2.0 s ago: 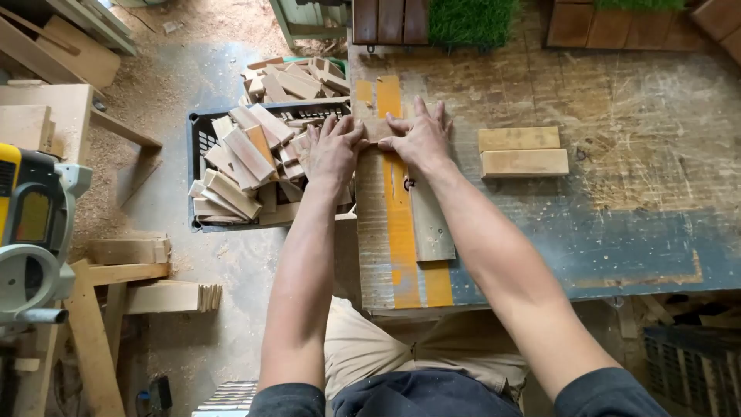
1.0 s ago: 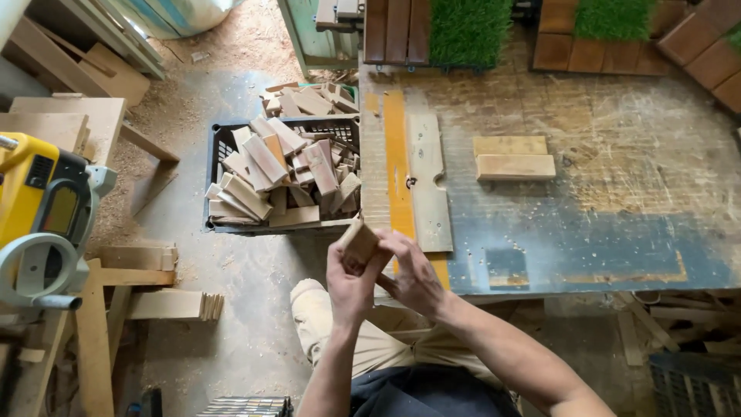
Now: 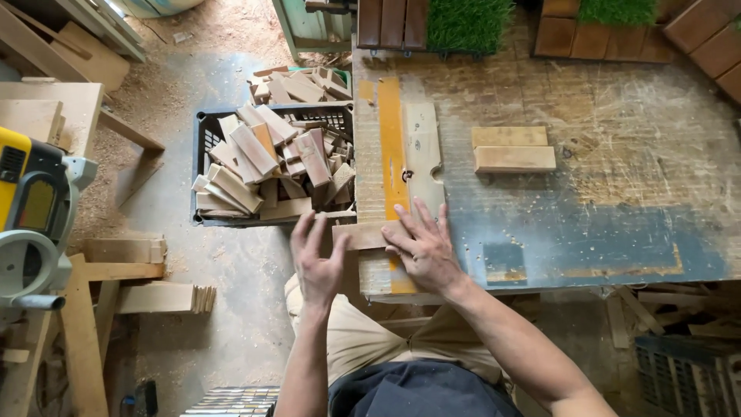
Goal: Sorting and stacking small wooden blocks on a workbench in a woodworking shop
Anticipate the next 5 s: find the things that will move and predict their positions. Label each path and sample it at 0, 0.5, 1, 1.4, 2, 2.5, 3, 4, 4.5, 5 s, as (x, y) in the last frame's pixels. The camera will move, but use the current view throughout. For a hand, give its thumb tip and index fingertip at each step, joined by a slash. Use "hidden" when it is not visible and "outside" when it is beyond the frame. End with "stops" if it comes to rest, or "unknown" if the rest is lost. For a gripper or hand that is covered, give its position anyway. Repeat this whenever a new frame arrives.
pale pinkish wooden block: (367, 236) (380, 215) (376, 190) (375, 179) (375, 166) (374, 140) (350, 160) (350, 248) stops
left hand: (349, 234)/(324, 213) (369, 229)/(356, 210) (369, 204)/(356, 184) (370, 192)/(356, 172) (369, 179)/(355, 159) (368, 153)/(356, 133) (328, 171)/(334, 180) (341, 274)/(311, 243) (334, 264)/(305, 237) (337, 262)/(300, 234)
right hand: (383, 249)/(382, 230) (384, 233)/(393, 192) (383, 206)/(390, 175) (383, 194)/(389, 163) (381, 179)/(388, 150) (381, 152)/(387, 123) (385, 169)/(383, 134) (373, 253)/(379, 214) (376, 259)/(395, 209) (375, 264)/(390, 227)

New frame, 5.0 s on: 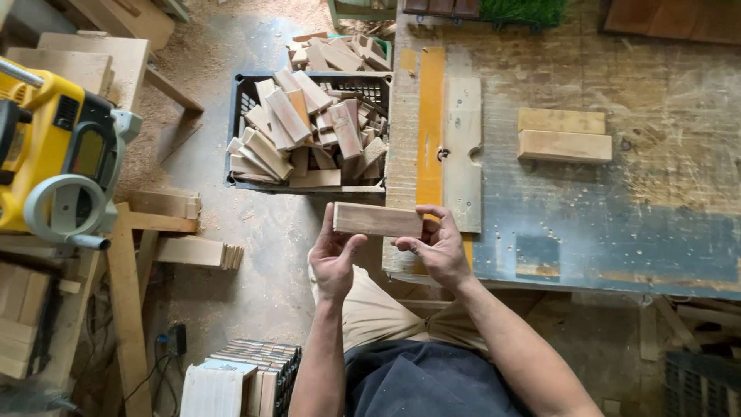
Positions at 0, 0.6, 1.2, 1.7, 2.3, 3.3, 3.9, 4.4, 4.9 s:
pale pinkish wooden block: (377, 221) (384, 205) (364, 229) (333, 203) (331, 128) (333, 134) stops
light tan wooden block: (565, 146) (565, 146) (565, 146) (565, 146) (565, 146) (565, 146) (565, 146) (521, 192) (400, 205)
left hand: (362, 238)/(327, 206) (390, 217)/(359, 183) (363, 230)/(320, 202) (340, 199)/(323, 194) (326, 137)/(315, 140) (373, 193)/(359, 179) (579, 189)/(548, 139) (518, 211)/(503, 188) (385, 198)/(364, 184)
right hand: (399, 244)/(419, 207) (386, 248)/(397, 218) (382, 260)/(379, 235) (385, 253)/(375, 245) (378, 245)/(368, 240) (401, 195)/(395, 187) (581, 166)/(625, 140) (573, 202)/(582, 184) (417, 228)/(430, 198)

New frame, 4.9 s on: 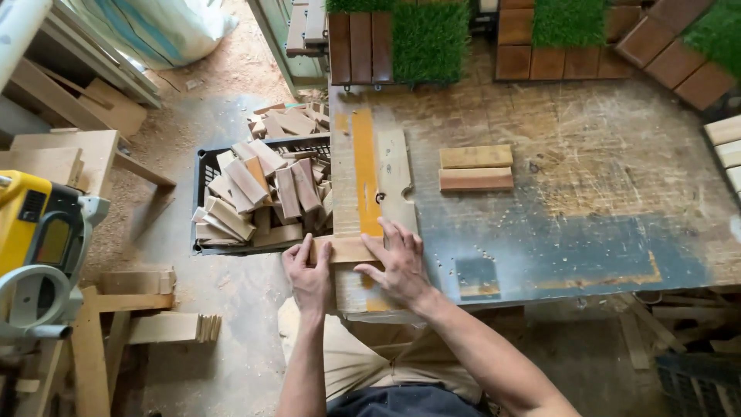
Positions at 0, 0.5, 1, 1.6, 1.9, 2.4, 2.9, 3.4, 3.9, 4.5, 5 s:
light tan wooden block: (345, 249) (353, 226) (351, 197) (350, 175) (340, 174) (339, 257) (354, 242) (353, 205) (353, 192) (355, 157) (333, 217)
left hand: (328, 245)/(308, 235) (352, 236)/(334, 217) (352, 206)/(331, 187) (353, 186)/(334, 165) (342, 194)/(329, 189) (323, 261)/(295, 243) (352, 252)/(338, 233) (351, 213)/(335, 196) (350, 200)/(335, 183) (349, 166)/(337, 150) (344, 223)/(331, 224)
right hand: (355, 268)/(364, 239) (356, 236)/(360, 217) (356, 205)/(357, 186) (357, 185)/(356, 166) (356, 204)/(358, 174) (356, 276)/(353, 253) (359, 254)/(359, 238) (357, 213)/(357, 198) (354, 200)/(355, 186) (355, 166)/(355, 156) (337, 261)/(340, 222)

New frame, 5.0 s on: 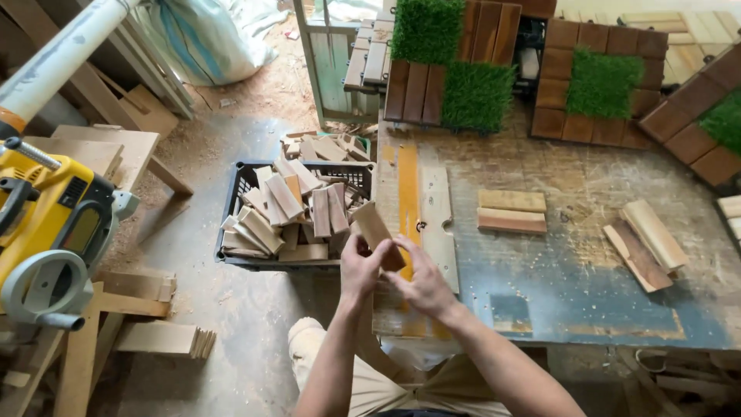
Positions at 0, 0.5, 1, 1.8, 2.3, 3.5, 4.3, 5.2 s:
light tan wooden block: (377, 235) (361, 280) (338, 285) (304, 183) (313, 203) stops
reddish-brown wooden block: (512, 221) (512, 221) (512, 221) (512, 221) (512, 221) (496, 241) (388, 257) (396, 228)
left hand: (393, 241)/(377, 242) (336, 268)/(321, 250) (345, 295)/(328, 277) (301, 186)/(284, 180) (325, 222)/(316, 208) (476, 256)/(477, 220) (371, 247)/(356, 235) (393, 237)/(382, 219)
right hand: (384, 276)/(392, 239) (381, 279)/(357, 297) (360, 294)/(356, 304) (350, 311)/(343, 300) (350, 304)/(344, 296) (509, 262)/(519, 235) (400, 275)/(405, 255) (401, 237)/(403, 224)

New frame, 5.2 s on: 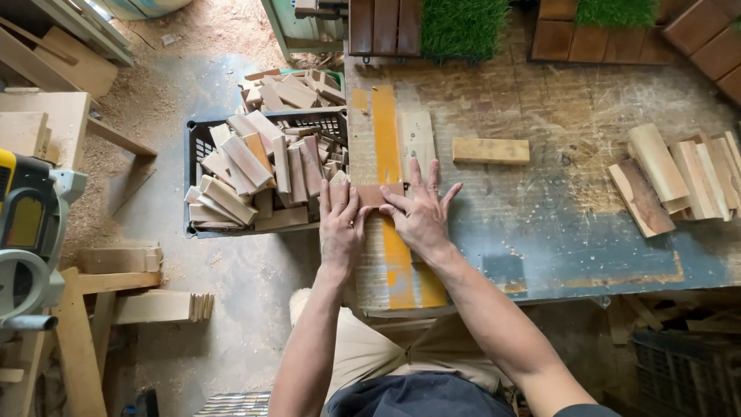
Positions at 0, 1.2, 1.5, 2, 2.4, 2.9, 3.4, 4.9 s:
reddish-brown wooden block: (374, 195) (368, 207) (361, 253) (379, 247) (376, 203) (372, 180) (365, 170) (281, 159)
yellowish wooden block: (491, 151) (491, 151) (491, 151) (491, 151) (491, 151) (491, 151) (491, 151) (485, 176)
left hand: (370, 207)/(356, 187) (380, 207)/(365, 197) (365, 251)/(334, 239) (377, 259)/(368, 237) (374, 214)/(363, 193) (371, 192)/(361, 171) (364, 186)/(357, 171) (462, 198)/(452, 165)
right hand: (380, 208)/(381, 190) (385, 237)/(389, 203) (382, 271)/(380, 243) (387, 261)/(387, 241) (382, 217)/(382, 199) (381, 194)/(380, 177) (388, 176)/(390, 148) (498, 196)/(503, 181)

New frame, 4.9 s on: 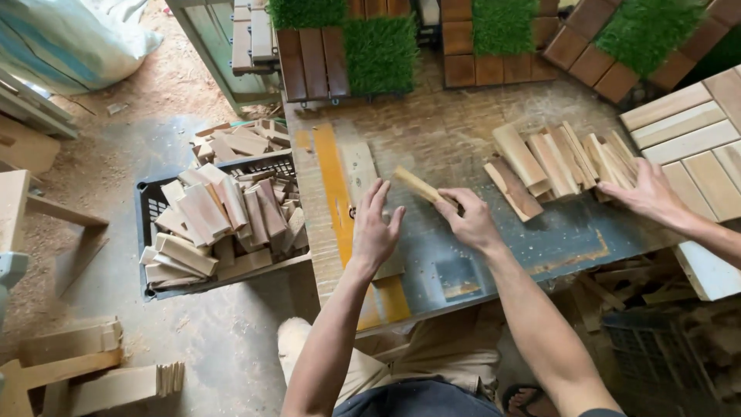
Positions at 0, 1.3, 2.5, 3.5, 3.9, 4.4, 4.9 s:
yellowish wooden block: (421, 188) (330, 231) (325, 206) (337, 246) (331, 222) (329, 212) (317, 188)
left hand: (403, 209)/(388, 182) (331, 242)/(312, 224) (331, 207)/(310, 199) (338, 259)/(328, 241) (334, 234)/(323, 216) (332, 225)/(321, 206) (317, 195)/(314, 190)
right hand: (436, 204)/(438, 190) (340, 239)/(345, 223) (349, 243)/(357, 204) (346, 255)/(346, 241) (339, 230)/(339, 217) (340, 221)/(338, 206) (338, 206)/(338, 178)

